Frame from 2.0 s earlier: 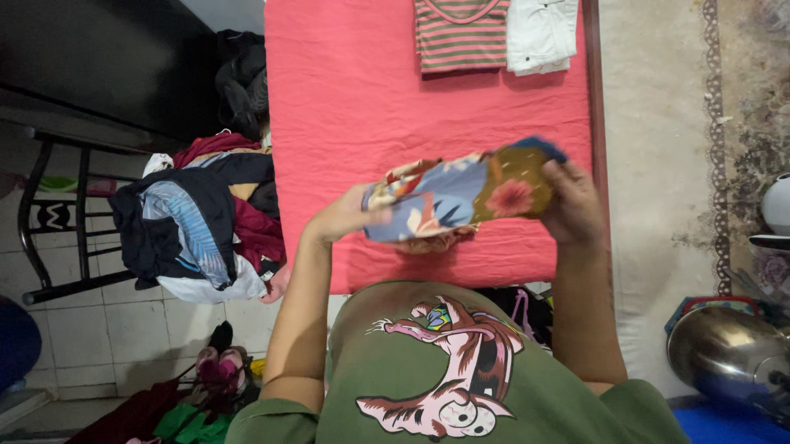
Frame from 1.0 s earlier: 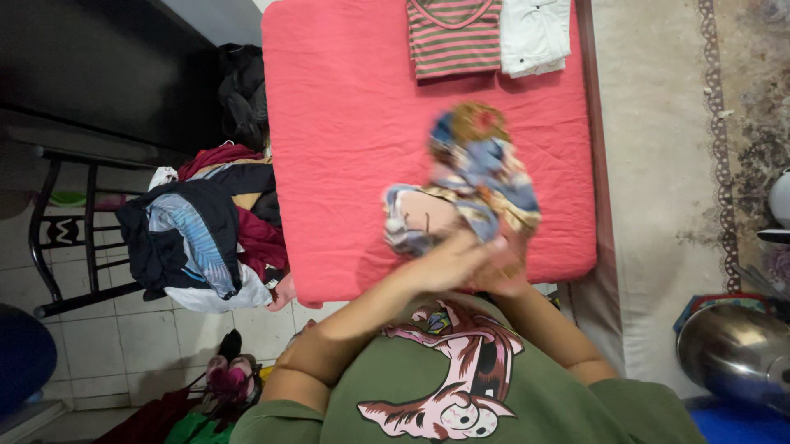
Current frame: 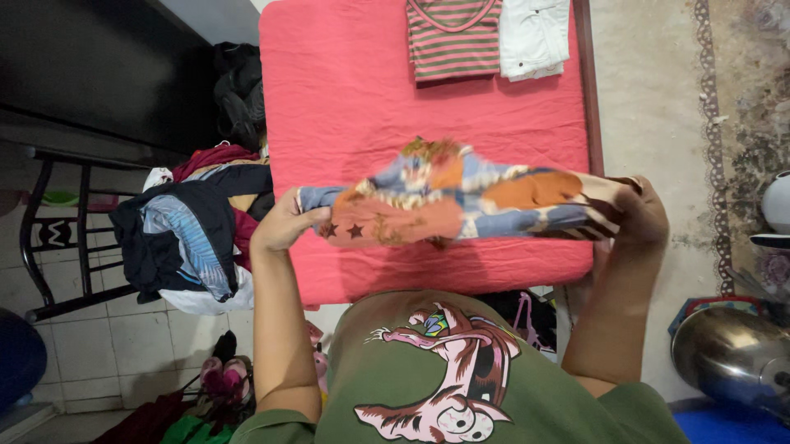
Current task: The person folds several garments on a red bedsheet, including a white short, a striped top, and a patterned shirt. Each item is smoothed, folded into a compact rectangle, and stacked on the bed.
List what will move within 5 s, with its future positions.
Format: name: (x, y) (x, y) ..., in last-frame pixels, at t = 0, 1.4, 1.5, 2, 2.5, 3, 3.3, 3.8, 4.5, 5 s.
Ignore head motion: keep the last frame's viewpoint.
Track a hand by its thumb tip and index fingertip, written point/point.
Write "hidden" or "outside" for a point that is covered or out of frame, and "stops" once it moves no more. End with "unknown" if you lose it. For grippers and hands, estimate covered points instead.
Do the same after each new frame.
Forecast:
multicolored patterned shirt: (454, 200) (426, 179) (427, 177) (429, 191) (413, 198) (408, 205) (394, 200) (423, 220) (431, 185) (422, 171)
left hand: (332, 211)/(336, 201) (423, 204)/(426, 192) (403, 195)/(404, 187) (417, 199)/(415, 187) (324, 178)/(404, 171) (407, 206)/(415, 200) (331, 184)/(366, 172) (356, 198)/(411, 191) (343, 192)/(353, 184) (393, 188)/(379, 191)
right hand: (628, 182)/(600, 175) (499, 167)/(509, 156) (536, 169)/(534, 154) (474, 215)/(470, 199) (487, 196)/(495, 186) (452, 202)/(431, 205) (464, 187)/(465, 190) (444, 191)/(431, 191) (542, 165)/(541, 142) (483, 172)/(490, 170)

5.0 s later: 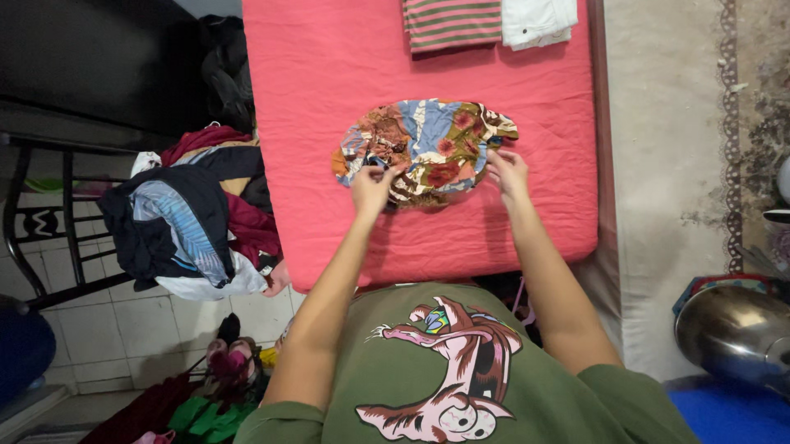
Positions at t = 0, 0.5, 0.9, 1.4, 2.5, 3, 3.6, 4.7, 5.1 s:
multicolored patterned shirt: (425, 150) (428, 153) (456, 168) (470, 168) (452, 164) (422, 91) (432, 180) (419, 164) (419, 149)
left hand: (394, 170)/(380, 172) (377, 143)/(373, 146) (402, 179)/(385, 156) (411, 205)/(395, 176) (328, 151)/(328, 139) (275, 82)/(251, 61) (342, 230)/(348, 226) (336, 245)/(335, 244) (338, 205)/(341, 206)
right hand: (489, 151)/(497, 149) (510, 138)/(512, 139) (519, 177)/(518, 145) (608, 130)/(601, 134) (607, 132)/(606, 135) (659, 81)/(644, 93) (529, 209)/(521, 208) (531, 217)/(528, 213) (511, 196)/(508, 199)

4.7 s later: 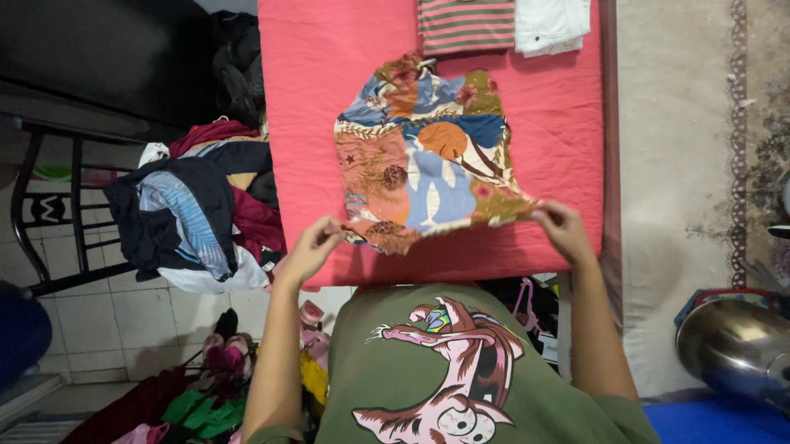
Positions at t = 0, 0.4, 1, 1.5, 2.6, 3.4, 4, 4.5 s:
multicolored patterned shirt: (426, 158) (424, 144) (421, 140) stops
left hand: (341, 236)/(339, 236) (342, 198)/(345, 199) (364, 195)/(362, 198) (360, 185)/(357, 185) (374, 179)/(360, 174) (362, 189)/(364, 183) (407, 210)/(405, 183) (386, 229)/(396, 194)
right hand: (535, 215)/(533, 211) (515, 193)/(512, 196) (512, 186)/(512, 188) (519, 179)/(520, 182) (410, 181)/(409, 167) (420, 192)/(419, 186) (424, 203)/(424, 176) (486, 214)/(482, 180)

